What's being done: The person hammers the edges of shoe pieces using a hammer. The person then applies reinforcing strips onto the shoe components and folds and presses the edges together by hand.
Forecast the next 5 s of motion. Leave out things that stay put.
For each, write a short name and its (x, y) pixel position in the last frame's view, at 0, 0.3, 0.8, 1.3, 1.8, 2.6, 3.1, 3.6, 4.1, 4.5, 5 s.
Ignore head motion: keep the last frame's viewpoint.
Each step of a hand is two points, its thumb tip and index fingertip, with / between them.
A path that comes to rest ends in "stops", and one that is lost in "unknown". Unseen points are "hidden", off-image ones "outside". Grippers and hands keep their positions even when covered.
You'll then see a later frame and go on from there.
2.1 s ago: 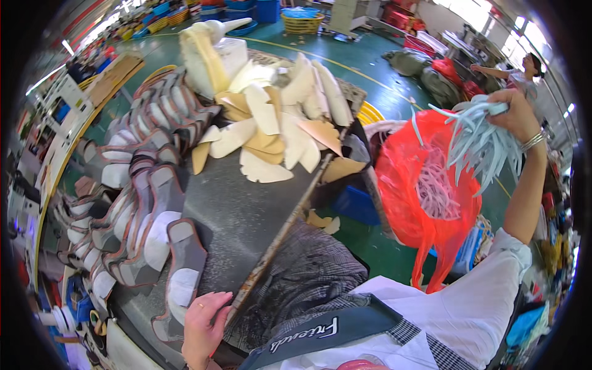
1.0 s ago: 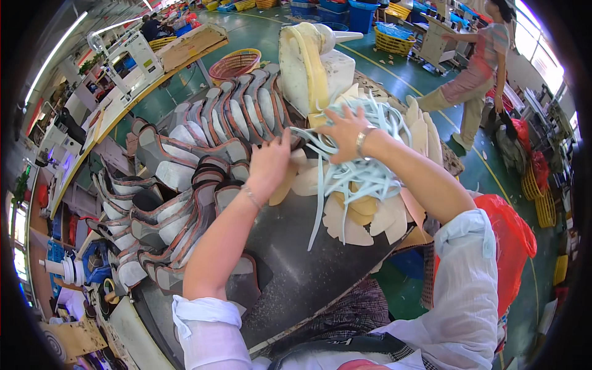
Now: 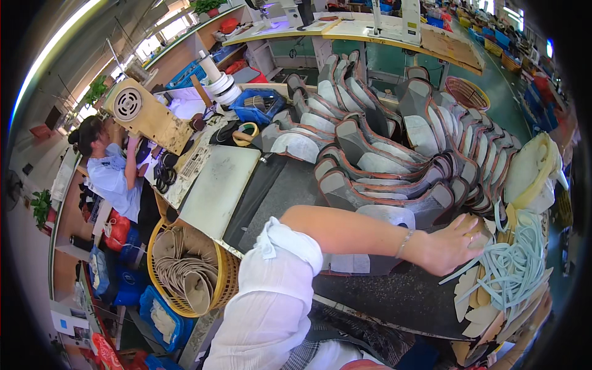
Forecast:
bundle of light blue strips: (513, 264) (513, 264) (513, 264) (521, 240) (517, 221) (514, 220) (515, 213) (518, 204) (509, 228) (509, 239) (509, 239)
metal hammer: hidden hidden hidden hidden hidden hidden hidden hidden (540, 315) hidden outside
pile of beige cutout pieces: (490, 301) (490, 301) (490, 301) (510, 308) (504, 293) (508, 287) (511, 281) (511, 269) (499, 298) (515, 318) (502, 294)
left hand: (455, 266)/(483, 249) (358, 173)/(361, 157) (457, 305)/(506, 276) (496, 306)/(530, 283) (498, 275)/(517, 256) (519, 267)/(550, 250) (522, 256)/(552, 239) (526, 245)/(549, 225) (526, 275)/(548, 261) (496, 327)/(514, 329) (482, 316)/(495, 299)

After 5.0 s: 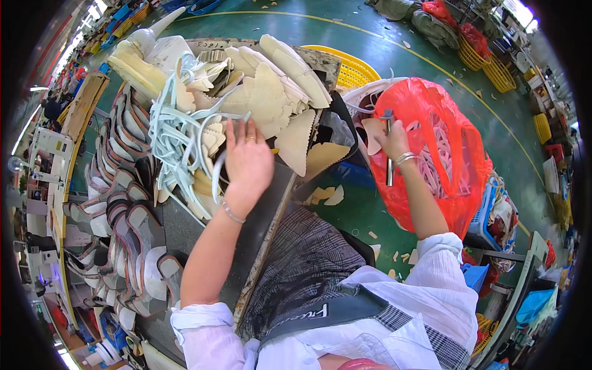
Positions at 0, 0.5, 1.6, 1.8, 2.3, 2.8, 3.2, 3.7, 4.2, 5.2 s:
metal hammer: (388, 137) (390, 136) (323, 117) (342, 120) (241, 190) (195, 257) (204, 247) (206, 246) (191, 266) (211, 286)
gray shoe upper with orange trim: (174, 291) (174, 291) (174, 291) (174, 291) (187, 313) (210, 306) (215, 312) (211, 311) (205, 318) (210, 317)
pile of beige cutout pieces: (245, 125) (235, 122) (237, 121) (235, 112) (225, 128) stops
left hand: (272, 146)/(256, 129) (290, 148)/(280, 130) (275, 124)/(263, 105) (267, 116)/(256, 99) (171, 299)/(159, 293) (214, 300)/(199, 287) (201, 276)/(196, 275) (201, 284)/(194, 279) (209, 293)/(198, 282) (211, 314)/(204, 306)
right hand: (372, 130)/(385, 122) (381, 137)/(389, 134) (286, 131)/(320, 106) (315, 114)/(327, 109) (231, 212)/(225, 194) (203, 270)/(193, 260) (209, 261)/(206, 251) (211, 260)/(206, 252) (196, 264)/(179, 262) (219, 291)/(203, 283)

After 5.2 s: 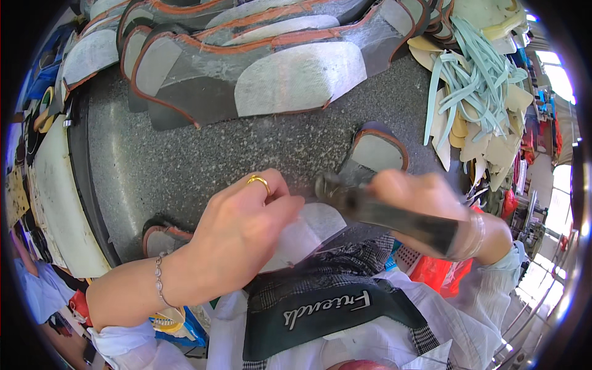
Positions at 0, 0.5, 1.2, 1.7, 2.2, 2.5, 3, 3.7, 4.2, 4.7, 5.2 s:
metal hammer: (387, 213) (365, 235) (329, 257) (301, 281) (282, 286) (272, 276) (283, 268) (273, 275) (265, 289) (264, 269) (219, 251)
gray shoe upper with orange trim: (301, 231) (291, 237) (274, 248) (267, 248) (262, 244) (260, 243) (256, 243) (257, 247) (258, 244) (248, 254) (253, 256)
left hand: (283, 216)/(297, 201) (259, 238)/(283, 216) (234, 254)/(244, 238) (201, 257)/(212, 245) (181, 261)/(196, 252) (181, 254)/(191, 229) (178, 243)/(177, 220) (180, 255)/(190, 242) (179, 259)/(190, 243) (177, 254)/(178, 235) (176, 265)/(172, 257)
right hand: (374, 223)/(377, 194) (352, 242)/(360, 217) (312, 255)/(321, 239) (285, 268)/(290, 258) (279, 273)/(276, 258) (257, 280)/(260, 260) (275, 282)/(267, 253) (275, 271)/(264, 250) (258, 289)/(251, 266) (257, 272)/(245, 251) (230, 270)/(203, 240)

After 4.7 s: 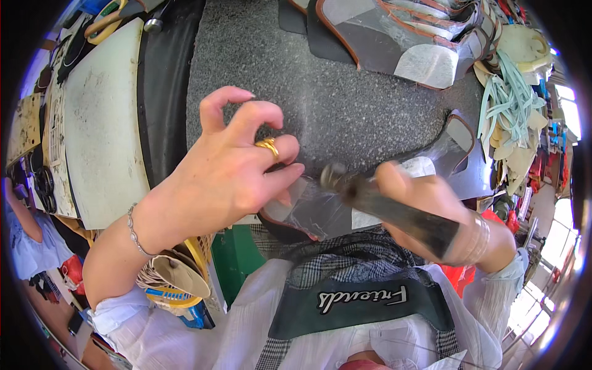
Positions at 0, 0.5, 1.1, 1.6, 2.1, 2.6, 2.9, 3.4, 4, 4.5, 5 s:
metal hammer: (390, 209) (358, 186) (388, 209) (480, 44) (527, 89) outside outside outside (487, 180) (483, 180) (483, 168)
gray shoe upper with orange trim: (377, 194) (374, 200) (380, 207) (409, 184) (184, 79) (172, 65) stops
gray shoe upper with orange trim: (421, 64) (421, 64) (421, 64) (421, 64) (421, 64) (407, 69) (413, 91) outside (397, 209) (396, 209) (406, 212)
left hand: (276, 198)/(292, 173) (264, 215)/(272, 200) (278, 221)/(289, 211) (390, 232)/(424, 187) (189, 170)/(177, 56) (429, 65)/(433, 42) (444, 108)/(447, 85) unknown
right hand: (377, 215)/(378, 190) (360, 209)/(343, 173) (394, 194)/(391, 165) (476, 46)/(478, 35) (514, 84)/(510, 87) (449, 14)/(471, 5) (438, 14)/outside (446, 3)/outside (474, 185)/(478, 173) (473, 184)/(478, 166) (472, 175)/(478, 158)

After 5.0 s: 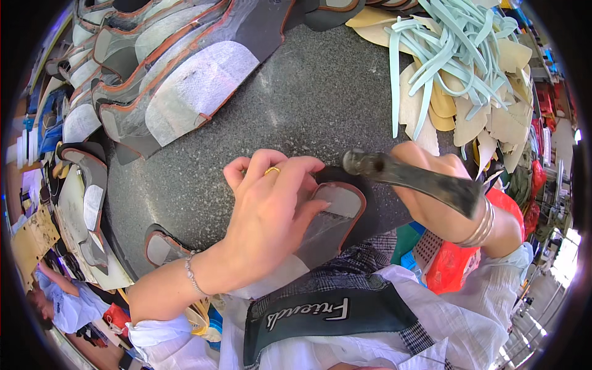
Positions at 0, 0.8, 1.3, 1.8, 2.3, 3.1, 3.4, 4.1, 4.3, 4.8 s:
metal hammer: (413, 179) (398, 203) (384, 201) (378, 206) (377, 208) (387, 195) (366, 222) (368, 228) (368, 256) (365, 190)
gray shoe upper with orange trim: (276, 268) (280, 264) (280, 263) (282, 265) (283, 268) (274, 261) (271, 264) (279, 265) (270, 273) (273, 219)
left hand: (314, 205)/(320, 172) (306, 208)/(316, 192) (302, 212)/(306, 193) (293, 218)/(297, 208) (304, 224)/(304, 203) (297, 234)/(308, 218) (292, 236)/(303, 220) (268, 246)/(278, 238) (265, 259)/(269, 260) (250, 217)/(249, 200)
right hand: (394, 193)/(395, 167) (379, 208)/(380, 179) (384, 194)/(367, 171) (377, 194)/(367, 175) (368, 198)/(357, 176) (365, 202)/(365, 172) (361, 210)/(353, 187) (346, 235)/(336, 203) (363, 263)/(350, 247) (349, 206)/(339, 179)

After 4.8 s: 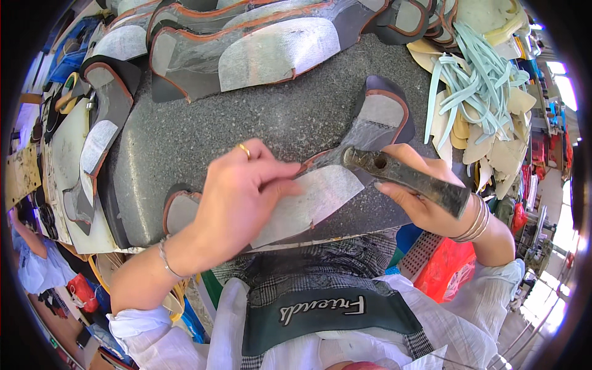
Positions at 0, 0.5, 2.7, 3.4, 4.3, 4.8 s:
metal hammer: (407, 178) (413, 139) (244, 220) (475, 123) outside outside
gray shoe upper with orange trim: (305, 199) (310, 199) (281, 208) (306, 213) (84, 135) (84, 135)
gray shoe upper with orange trim: (276, 51) (276, 51) (276, 51) (276, 51) (276, 49) (373, 297)
left hand: (290, 190)/(294, 172) (277, 194)/(299, 180) (190, 241)/(186, 225) (303, 243)/(332, 217) (260, 51)/(223, 22) (350, 303)/(328, 297)
right hand: (391, 190)/(388, 165) (409, 158)/(391, 126) (239, 228)/(227, 187) (424, 153)/(427, 127) (262, 11)/outside (276, 1)/outside

